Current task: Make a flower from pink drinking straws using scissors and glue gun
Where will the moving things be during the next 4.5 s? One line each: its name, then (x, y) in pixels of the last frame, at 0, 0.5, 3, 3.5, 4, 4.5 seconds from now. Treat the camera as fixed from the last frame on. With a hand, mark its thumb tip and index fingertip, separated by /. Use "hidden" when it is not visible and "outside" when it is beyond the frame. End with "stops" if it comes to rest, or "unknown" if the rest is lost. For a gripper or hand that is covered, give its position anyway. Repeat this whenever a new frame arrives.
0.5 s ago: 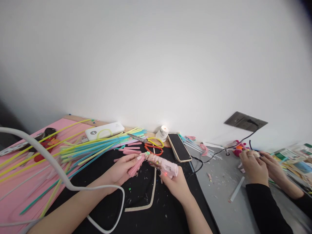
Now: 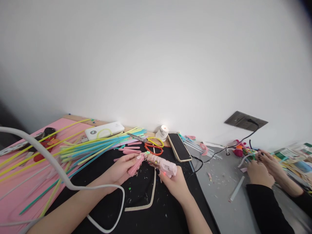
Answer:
pink hot glue gun: (163, 164) (164, 166) (160, 171) (163, 167) (184, 169) (200, 170)
right hand: (160, 172)/(160, 174) (159, 175)/(160, 177) (158, 179)/(159, 182) (160, 174)/(159, 176) unknown

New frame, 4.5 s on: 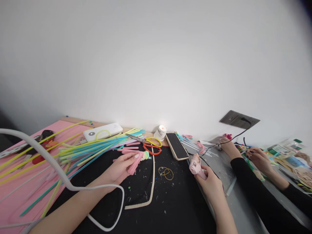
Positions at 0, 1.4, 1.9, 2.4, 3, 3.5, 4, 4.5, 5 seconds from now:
pink hot glue gun: (197, 168) (202, 177) stops
bundle of short pink straw pieces: (135, 163) (125, 151) (127, 151) (128, 151) (130, 152) (131, 152) stops
left hand: (142, 156)/(144, 154) (129, 142)/(132, 141) (131, 143)/(133, 142) (132, 144)/(134, 142) (134, 145)/(135, 142) (134, 145)/(135, 143) (135, 147)/(133, 145) (135, 147)/(133, 146) (133, 147)/(130, 145)
right hand: (197, 174)/(199, 169) (134, 151)/(132, 150) (132, 152)/(133, 152) (141, 147)/(137, 144) (149, 146)/(146, 144) (149, 149)/(146, 149) (149, 149)/(143, 146) (147, 151)/(140, 149) (142, 154)/(136, 154)

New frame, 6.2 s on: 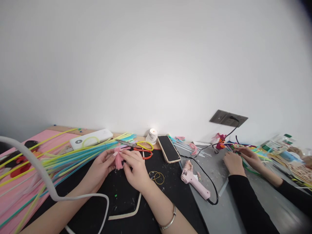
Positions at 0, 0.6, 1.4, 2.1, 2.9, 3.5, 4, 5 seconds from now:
bundle of short pink straw pieces: (118, 159) (119, 160) (122, 171) (127, 161) (125, 162) (128, 158) stops
left hand: (119, 152)/(119, 151) (120, 153)/(121, 151) (127, 159)/(126, 158) (130, 164)/(131, 162) (129, 163)/(131, 161) (126, 162)/(130, 158) (124, 158)/(127, 155) (123, 158)/(126, 155)
right hand: (126, 163)/(117, 154) (127, 162)/(119, 154) (127, 158)/(127, 161) (128, 157)/(129, 156) (131, 154)/(132, 159) (136, 150)/(136, 155) stops

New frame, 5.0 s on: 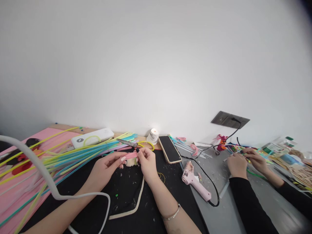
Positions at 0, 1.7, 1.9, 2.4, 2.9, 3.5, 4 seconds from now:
pink hot glue gun: (194, 179) (190, 177) (189, 176) (191, 168) (168, 165) (152, 171) (152, 172)
bundle of short pink straw pieces: (130, 155) (123, 153) (120, 153) (121, 158) (124, 161) (127, 167) (126, 167)
left hand: (125, 158)/(127, 155) (123, 154)/(124, 150) (124, 157)/(125, 148) (123, 155)/(125, 148) (125, 159)/(126, 153) (128, 164)/(131, 155) (129, 164)/(132, 156)
right hand: (138, 150)/(138, 156) (192, 179)/(194, 169) (195, 186)/(194, 175) (192, 175)/(192, 168) (162, 171)/(157, 158) (148, 179)/(144, 175) (148, 179)/(144, 175)

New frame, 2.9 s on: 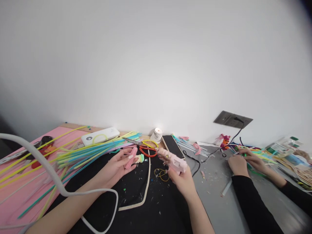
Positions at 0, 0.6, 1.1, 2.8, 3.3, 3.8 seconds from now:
pink hot glue gun: (174, 161) (158, 167) (158, 167) (156, 168) (157, 167) (151, 175)
bundle of short pink straw pieces: (131, 158) (134, 163) (134, 163) (133, 163) (134, 164) (133, 161)
left hand: (133, 155)/(133, 150) (136, 160)/(137, 153) (136, 161)/(138, 153) (135, 161)/(138, 154) (135, 161)/(138, 154) (134, 159)/(137, 152)
right hand: (167, 167)/(163, 155) (154, 175)/(150, 171) (154, 174)/(150, 171) (153, 176)/(153, 181) (154, 175)/(152, 177) (151, 184)/(153, 186)

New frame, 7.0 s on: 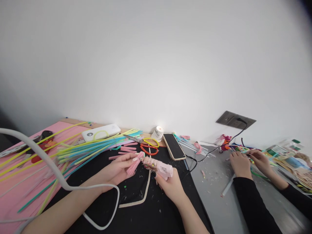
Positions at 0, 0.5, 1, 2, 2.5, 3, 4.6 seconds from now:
pink hot glue gun: (159, 167) (160, 167) (163, 165) (156, 172) (154, 173) (156, 170) (160, 166)
right hand: (156, 175)/(153, 176) (156, 174)/(152, 175) (158, 172)/(156, 176) (154, 178)/(151, 177) (154, 181)/(153, 183) (154, 178)/(154, 180) (157, 173)/(155, 173)

